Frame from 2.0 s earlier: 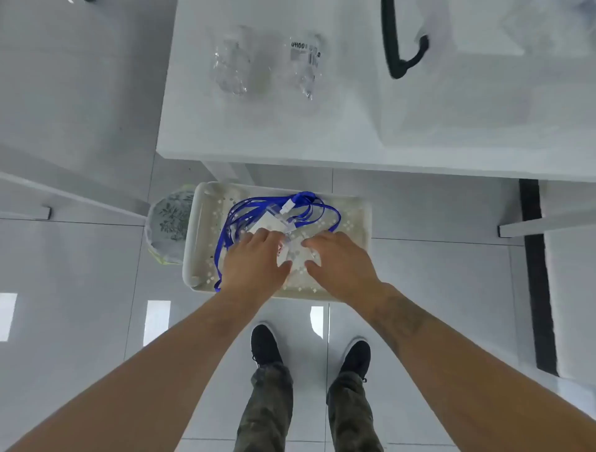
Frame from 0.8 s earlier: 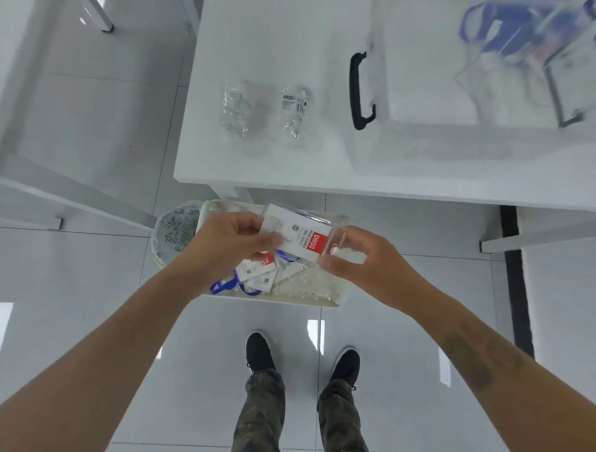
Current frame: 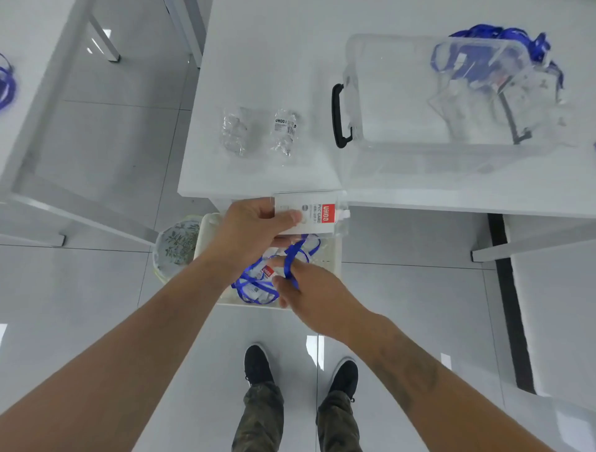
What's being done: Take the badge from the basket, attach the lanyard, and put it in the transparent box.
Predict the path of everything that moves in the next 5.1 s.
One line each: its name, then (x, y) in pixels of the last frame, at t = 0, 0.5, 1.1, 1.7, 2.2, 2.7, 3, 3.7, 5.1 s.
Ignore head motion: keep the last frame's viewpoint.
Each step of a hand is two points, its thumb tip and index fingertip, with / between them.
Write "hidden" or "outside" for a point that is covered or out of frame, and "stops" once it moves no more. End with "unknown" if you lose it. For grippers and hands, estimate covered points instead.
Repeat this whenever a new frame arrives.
red-label badge with blue lanyard: (309, 213) (296, 233) (276, 207) (262, 177) (294, 229) (278, 243) (275, 248) (250, 243) (280, 221)
left hand: (297, 217)/(299, 215) (283, 230)/(287, 231) (268, 206)/(269, 207) (251, 183)/(256, 181) (276, 227)/(281, 222) (278, 239)/(288, 232) (270, 258)/(275, 237) (247, 250)/(248, 229) (272, 230)/(274, 212)
right hand: (276, 275)/(273, 274) (303, 195)/(310, 201) (285, 219)/(288, 231) (283, 213)/(267, 228) (289, 213)/(291, 207) (270, 213)/(280, 210) (282, 177)/(284, 199) (254, 233)/(256, 206) (301, 208)/(291, 202)

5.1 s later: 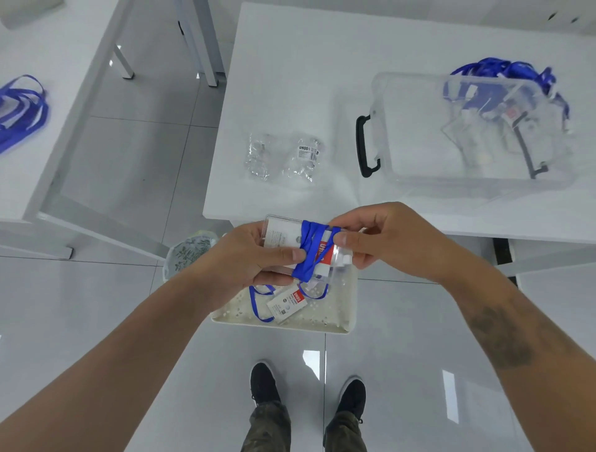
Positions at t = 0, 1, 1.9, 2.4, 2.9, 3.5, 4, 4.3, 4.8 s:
red-label badge with blue lanyard: (307, 245) (468, 120) (404, 160) (397, 161) stops
red-label badge with blue lanyard: (288, 302) (288, 302) (288, 302) (288, 302) (288, 302) (289, 302) (296, 287) (298, 267) (313, 212)
left hand: (306, 257)/(305, 239) (462, 29)/(462, 87) (439, 84)/(406, 110) (441, 79)/(445, 84) (290, 230)/(299, 238) (277, 301)/(274, 286) (281, 284)/(282, 282) (285, 261)/(283, 260) (299, 215)/(297, 214)
right hand: (335, 237)/(325, 231) (525, 89)/(522, 92) (429, 140)/(430, 137) (492, 94)/(483, 85) (360, 256)/(353, 254) (300, 295)/(289, 276) (306, 276)/(309, 275) (313, 259)/(315, 254) (316, 251)/(306, 252)

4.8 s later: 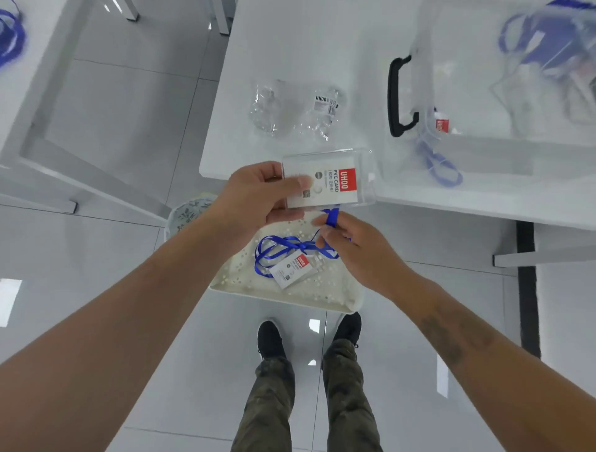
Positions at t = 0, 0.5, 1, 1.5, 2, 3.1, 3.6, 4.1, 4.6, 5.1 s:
red-label badge with blue lanyard: (326, 180) (310, 186) (315, 172) (315, 189) (309, 144) (517, 29) (510, 102) (482, 130) stops
left hand: (308, 181)/(306, 180) (296, 178)/(288, 180) (295, 169)/(301, 166) (299, 181)/(295, 178) (293, 145)/(290, 144) (487, 0)/(492, 5) (481, 82)/(490, 82) (448, 118)/(457, 111) (545, 25)/(550, 27) (301, 199)/(308, 197)
right hand: (326, 226)/(314, 225) (323, 200)/(320, 200) (336, 187)/(330, 197) (325, 169)/(329, 169) (323, 181)/(310, 194) outside (542, 66)/(543, 69) (524, 113)/(526, 99) (580, 27)/(564, 31) (378, 219)/(370, 217)

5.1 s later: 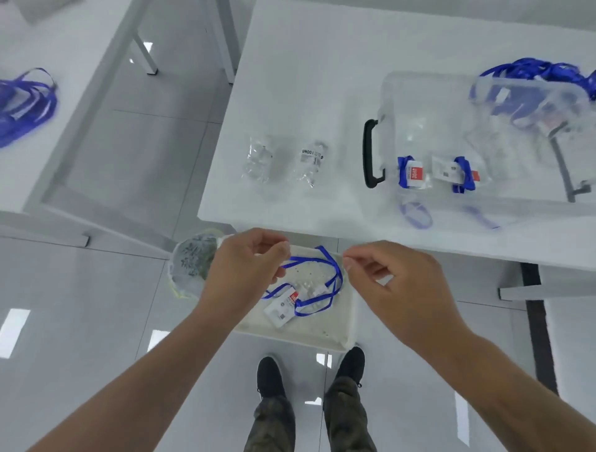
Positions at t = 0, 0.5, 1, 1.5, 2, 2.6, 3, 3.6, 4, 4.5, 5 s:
red-label badge with blue lanyard: (283, 307) (285, 306) (288, 308) (292, 298) (286, 263) (297, 255) (292, 212) (288, 255) (272, 232) (300, 252) (403, 169)
left hand: (283, 244)/(289, 243) (267, 302)/(268, 293) (275, 311)/(264, 298) (279, 297)/(273, 291) (271, 265)/(276, 260) (281, 252)/(283, 248) (274, 218)/(279, 216) (264, 251)/(275, 245) (257, 232)/(256, 232) (276, 251)/(285, 239) (378, 142)/(390, 143)
right hand: (350, 264)/(342, 263) (286, 293)/(288, 282) (302, 297)/(297, 280) (311, 284)/(306, 272) (308, 278)/(311, 291) (296, 235)/(293, 235) (297, 241)/(292, 248) (296, 225)/(290, 223) (280, 279)/(276, 288) (296, 230)/(306, 225) (442, 131)/(448, 123)

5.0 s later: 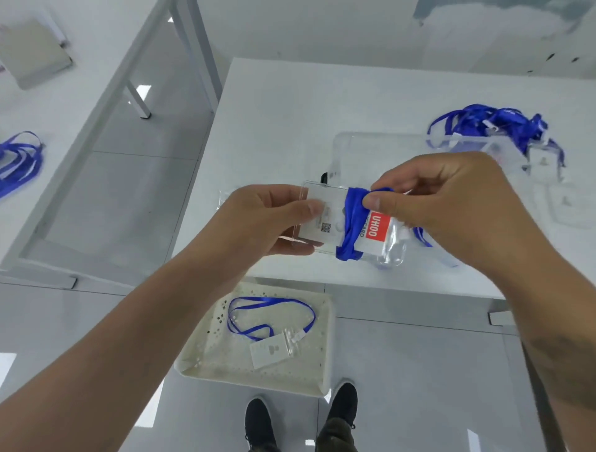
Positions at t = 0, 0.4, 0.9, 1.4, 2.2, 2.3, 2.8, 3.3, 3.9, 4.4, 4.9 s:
red-label badge with blue lanyard: (350, 223) (407, 187) (392, 231) (381, 233) stops
white badge with blue lanyard: (271, 350) (271, 350) (271, 350) (271, 350) (271, 350) (271, 350) (271, 349) (268, 346) (242, 285) (257, 328) (244, 296)
left hand: (316, 206)/(327, 206) (382, 162)/(384, 151) (372, 205)/(377, 206) (405, 157)/(417, 155) (249, 285)/(250, 305) (240, 302)/(241, 319) (249, 342)/(251, 330) (252, 339)/(252, 339) (214, 293)/(204, 294) (236, 314)/(233, 315) (222, 293)/(216, 295)
right hand: (367, 199)/(371, 192) (434, 154)/(438, 151) (411, 209)/(414, 206) (416, 205)/(409, 193) (291, 327)/(290, 336) (280, 335)/(279, 343) (278, 351)/(278, 317) (277, 335)/(283, 334) (281, 310)/(266, 310) (253, 299)/(252, 301) (243, 341)/(248, 354)

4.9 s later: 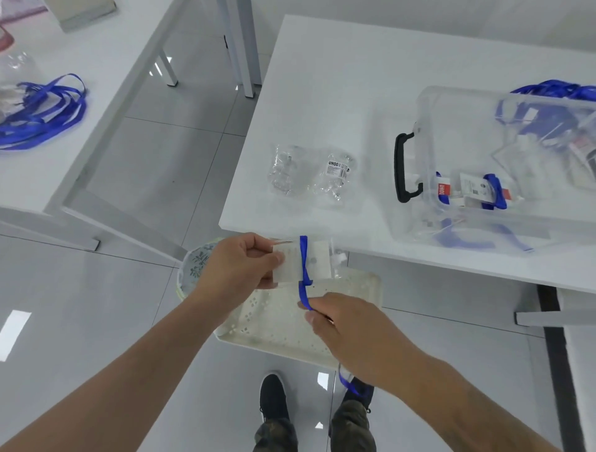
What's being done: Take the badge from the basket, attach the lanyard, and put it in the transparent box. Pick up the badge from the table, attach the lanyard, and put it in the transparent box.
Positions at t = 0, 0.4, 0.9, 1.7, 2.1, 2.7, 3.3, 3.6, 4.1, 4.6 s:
white badge with blue lanyard: (304, 261) (326, 282) (329, 236) (578, 147) (551, 171) (510, 222) stops
left hand: (281, 255)/(277, 257) (295, 269)/(291, 265) (299, 228)/(293, 229) (539, 117)/(544, 116) (520, 144)/(526, 142) (494, 182)/(488, 179) outside outside outside outside
right hand: (307, 306)/(308, 321) (334, 229)/(329, 227) (339, 283)/(338, 301) outside (572, 152)/(565, 146) (547, 187)/(525, 177) outside outside outside outside

